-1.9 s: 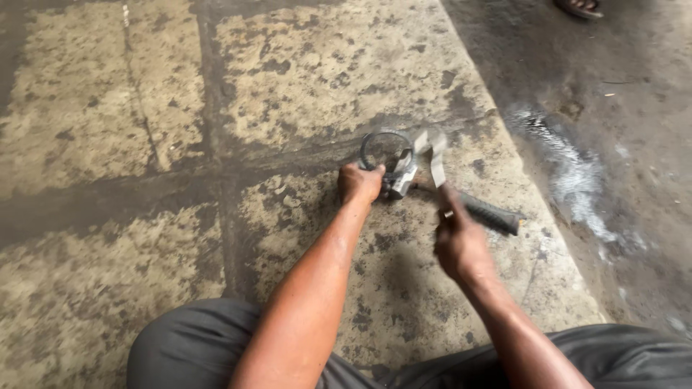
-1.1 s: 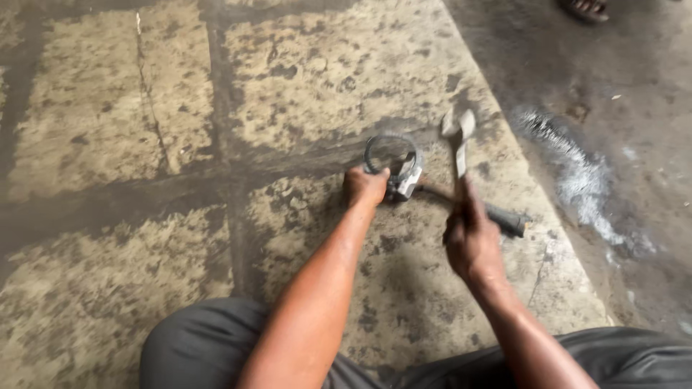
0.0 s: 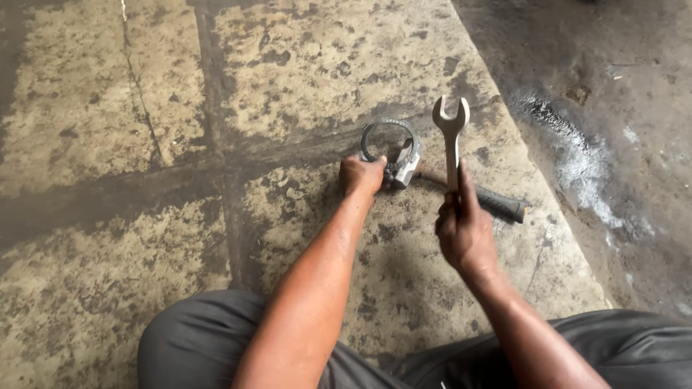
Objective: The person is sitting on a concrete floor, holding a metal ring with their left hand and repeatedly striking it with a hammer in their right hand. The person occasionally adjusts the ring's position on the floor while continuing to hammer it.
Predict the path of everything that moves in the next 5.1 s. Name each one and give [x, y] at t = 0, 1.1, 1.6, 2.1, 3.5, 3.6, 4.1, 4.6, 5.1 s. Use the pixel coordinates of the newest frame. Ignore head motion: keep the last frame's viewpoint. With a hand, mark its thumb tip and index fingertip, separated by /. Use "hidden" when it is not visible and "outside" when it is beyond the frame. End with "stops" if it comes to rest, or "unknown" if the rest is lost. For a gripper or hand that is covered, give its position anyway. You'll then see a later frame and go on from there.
silver open-ended wrench: [452, 164] [438, 172] [461, 155] [427, 185] [425, 182] [434, 171] [454, 156] [425, 186] [453, 165]
right hand: [450, 202]/[457, 168] [445, 203]/[449, 174] [451, 192]/[456, 161] [440, 208]/[440, 179] [441, 202]/[449, 169] [440, 207]/[444, 176] [447, 197]/[459, 158] [436, 213]/[439, 182] [448, 197]/[458, 163]

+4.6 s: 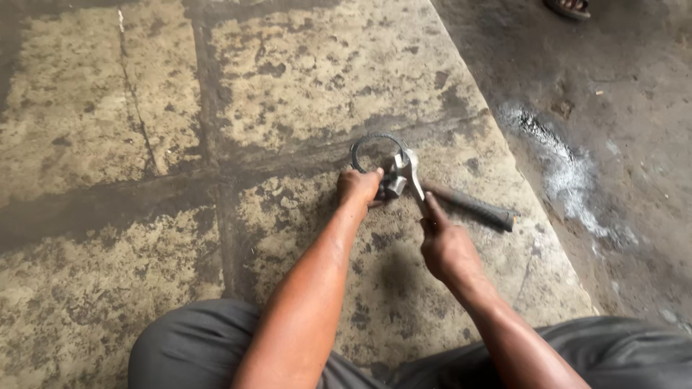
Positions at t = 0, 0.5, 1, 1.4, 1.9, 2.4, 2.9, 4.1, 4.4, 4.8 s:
silver open-ended wrench: [418, 192] [446, 172] [421, 189] [422, 188] [427, 189] [431, 184] [432, 182] [458, 165] [449, 170] [465, 160]
right hand: [430, 219]/[432, 189] [441, 204]/[451, 170] [437, 217]/[440, 179] [437, 215]/[438, 185] [432, 213]/[435, 186] [437, 207]/[441, 189] [440, 207]/[441, 184] [445, 198]/[454, 168] [443, 199]/[445, 173] [454, 194]/[459, 167]

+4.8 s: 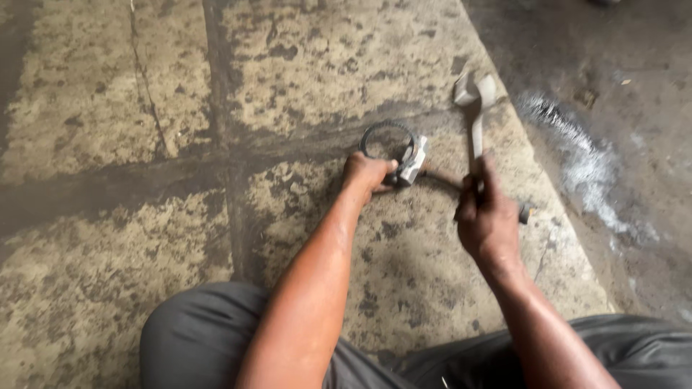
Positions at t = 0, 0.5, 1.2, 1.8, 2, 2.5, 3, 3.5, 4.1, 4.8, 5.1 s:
silver open-ended wrench: [477, 150] [441, 184] [440, 182] [440, 183] [438, 182] [462, 162] [467, 160] [444, 178] [452, 169] [445, 168] [464, 158]
left hand: [393, 165]/[381, 163] [393, 162]/[386, 160] [392, 164]/[379, 158] [398, 158]/[384, 151] [401, 156]/[391, 150] [395, 159]/[375, 148] [394, 160]/[363, 140] [396, 162]/[368, 142] [396, 167]/[363, 143] stops
right hand: [464, 184]/[470, 157] [453, 184]/[451, 159] [448, 197]/[455, 175] [425, 219]/[450, 187] [429, 213]/[449, 186] [464, 191]/[467, 172] [461, 186]/[466, 164] [454, 199]/[457, 172] [454, 196]/[463, 165] [453, 194]/[459, 169] [456, 188]/[464, 159]

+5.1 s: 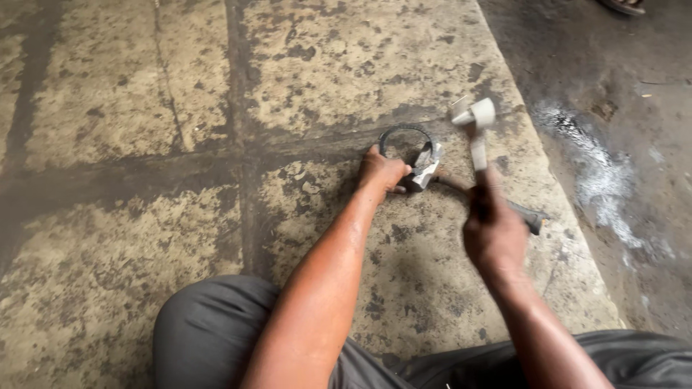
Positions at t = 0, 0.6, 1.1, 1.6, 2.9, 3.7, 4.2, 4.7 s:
silver open-ended wrench: [480, 165] [479, 170] [454, 187] [480, 187] [453, 179] [447, 188] [472, 169] [496, 162]
left hand: [406, 170]/[378, 146] [408, 169]/[379, 145] [406, 171]/[376, 142] [398, 171]/[373, 133] [400, 165]/[395, 170] stops
right hand: [471, 195]/[481, 166] [468, 197]/[479, 168] [466, 207]/[466, 192] [475, 209]/[489, 180] [455, 203]/[449, 195] [483, 206]/[474, 183] [463, 199]/[470, 171] [480, 190]/[502, 152]

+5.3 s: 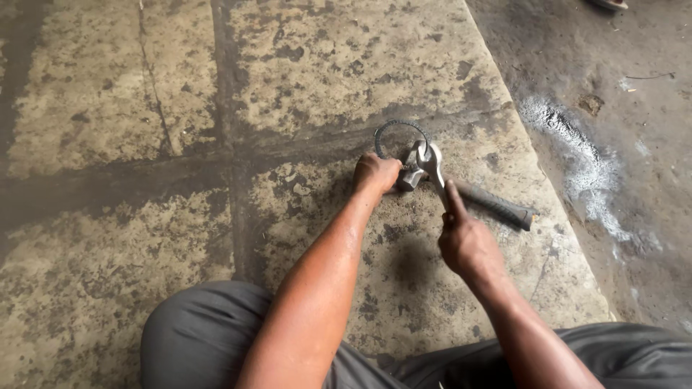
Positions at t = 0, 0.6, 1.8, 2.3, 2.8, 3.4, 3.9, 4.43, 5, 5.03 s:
dark metal ring: [402, 145] [402, 144] [399, 147] [399, 147] [400, 148] [396, 145] [396, 135] [415, 149] [421, 146] [420, 147]
silver open-ended wrench: [441, 188] [474, 167] [468, 171] [438, 187] [442, 193] [462, 198] [458, 209] [436, 220] [441, 218] [443, 215]
left hand: [395, 165]/[382, 169] [395, 165]/[387, 171] [390, 172]/[379, 174] [396, 167]/[380, 171] [393, 168]/[384, 169] [389, 168]/[378, 159] [390, 157]/[382, 154] [399, 166]/[389, 160] stops
right hand: [449, 211]/[453, 179] [464, 193]/[490, 150] [461, 208]/[475, 175] [448, 217]/[447, 184] [439, 218]/[453, 187] [469, 216]/[463, 191] [439, 224]/[463, 200] [424, 238]/[438, 220] [419, 248]/[438, 222] [425, 239]/[438, 219]

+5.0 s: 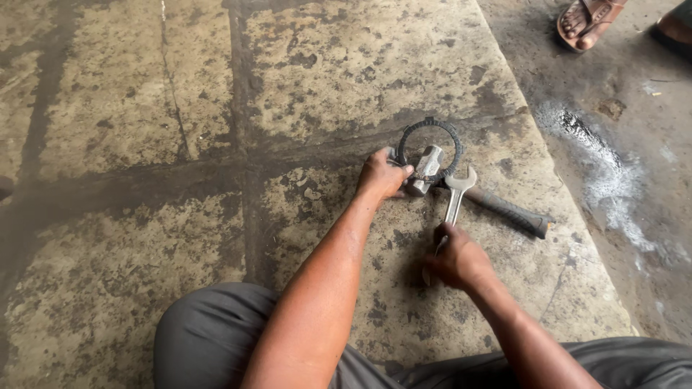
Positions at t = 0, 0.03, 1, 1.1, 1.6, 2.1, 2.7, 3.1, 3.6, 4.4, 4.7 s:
dark metal ring: [429, 150] [428, 150] [414, 152] stops
silver open-ended wrench: [449, 223] [451, 220] [459, 193] [473, 182] [498, 178] [449, 189] [480, 177] [469, 193] [459, 198] [445, 198] [456, 190]
left hand: [409, 170]/[396, 156] [409, 169]/[397, 158] [402, 166]/[383, 161] stops
right hand: [426, 252]/[446, 226] [432, 243]/[447, 224] [467, 219]/[467, 198] [475, 210]/[477, 184] [478, 198]/[480, 184] [454, 208]/[452, 190] [467, 207]/[487, 174] [461, 215]/[461, 189] [460, 220]/[466, 199] [454, 222]/[455, 204] [453, 225]/[457, 200]

